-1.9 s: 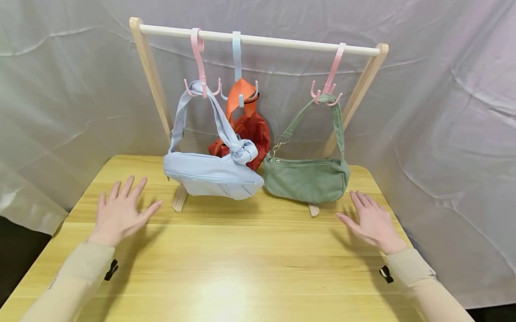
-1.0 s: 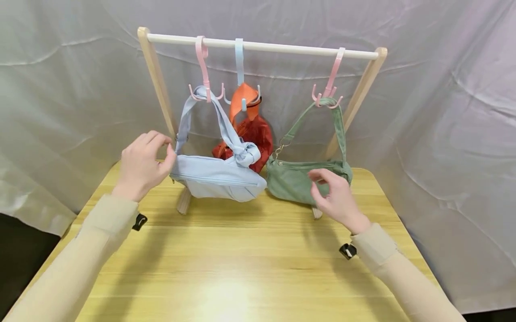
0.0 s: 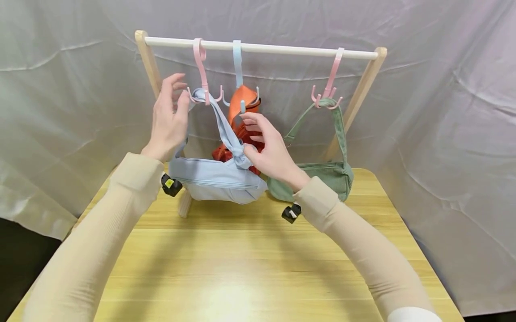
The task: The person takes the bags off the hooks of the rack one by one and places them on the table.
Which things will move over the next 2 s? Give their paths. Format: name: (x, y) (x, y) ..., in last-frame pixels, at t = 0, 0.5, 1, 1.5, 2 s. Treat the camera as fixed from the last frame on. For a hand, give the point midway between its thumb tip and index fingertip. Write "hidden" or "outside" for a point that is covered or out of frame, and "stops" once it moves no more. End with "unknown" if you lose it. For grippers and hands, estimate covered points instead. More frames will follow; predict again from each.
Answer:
light blue shoulder bag: (217, 177) (216, 178) (213, 182) (209, 185) (208, 188)
left hand: (188, 83) (190, 85) (191, 87) (186, 91) (193, 98)
right hand: (246, 131) (229, 125) (225, 117) (218, 108) (211, 99)

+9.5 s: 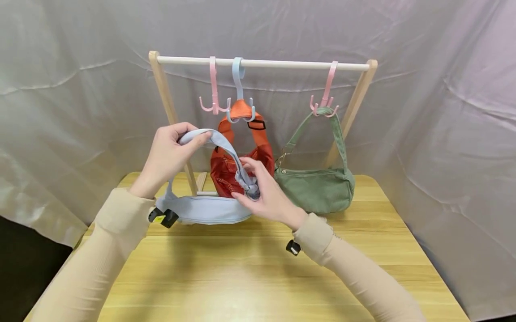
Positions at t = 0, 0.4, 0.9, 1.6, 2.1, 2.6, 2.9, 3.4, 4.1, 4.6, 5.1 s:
light blue shoulder bag: (206, 207) (210, 217) (209, 227) (205, 229) (204, 232) (204, 235) (203, 235) (206, 228) (210, 229) (211, 230) (200, 236)
left hand: (208, 138) (212, 150) (207, 159) (195, 162) (183, 168) (184, 197) (184, 215) (182, 222) (188, 229) (184, 223) (173, 213)
right hand: (237, 177) (239, 204) (232, 230) (236, 230) (234, 231) (232, 235) (229, 234) (229, 222) (239, 222) (239, 221) (230, 216)

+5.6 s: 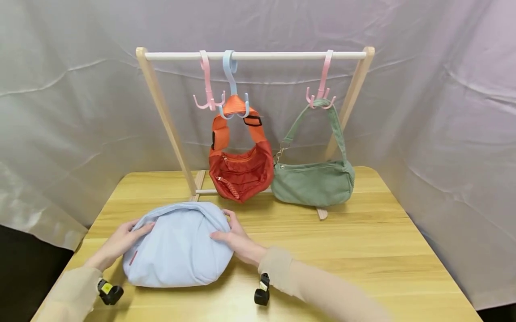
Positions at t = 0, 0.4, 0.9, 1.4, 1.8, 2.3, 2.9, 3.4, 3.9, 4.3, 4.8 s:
light blue shoulder bag: (179, 245) (170, 247) (172, 247) (171, 249) (168, 252) (167, 250) (164, 251) stops
left hand: (156, 223) (149, 226) (146, 230) (142, 235) (140, 236) (139, 235) (138, 235) (133, 232) (148, 208) (167, 189) (192, 162)
right hand: (216, 223) (212, 229) (215, 229) (216, 231) (213, 236) (211, 234) (207, 236) (202, 237) (211, 235) (221, 228) (239, 197)

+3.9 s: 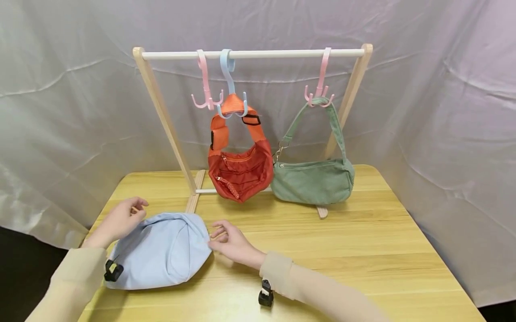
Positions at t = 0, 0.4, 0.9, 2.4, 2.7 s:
left hand: (148, 209) (166, 190) (191, 162) (223, 117) (226, 116)
right hand: (211, 235) (220, 228) (239, 197) (261, 123) (257, 117)

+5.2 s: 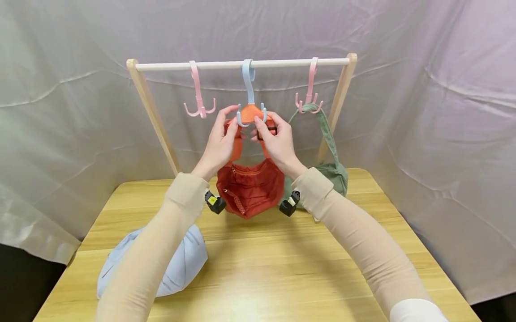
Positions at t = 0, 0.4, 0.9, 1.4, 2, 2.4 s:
red-orange shoulder bag: (250, 186) (250, 186) (247, 187) (246, 185) (243, 178) (241, 180)
left hand: (240, 114) (240, 114) (240, 113) (239, 108) (241, 94) (245, 94)

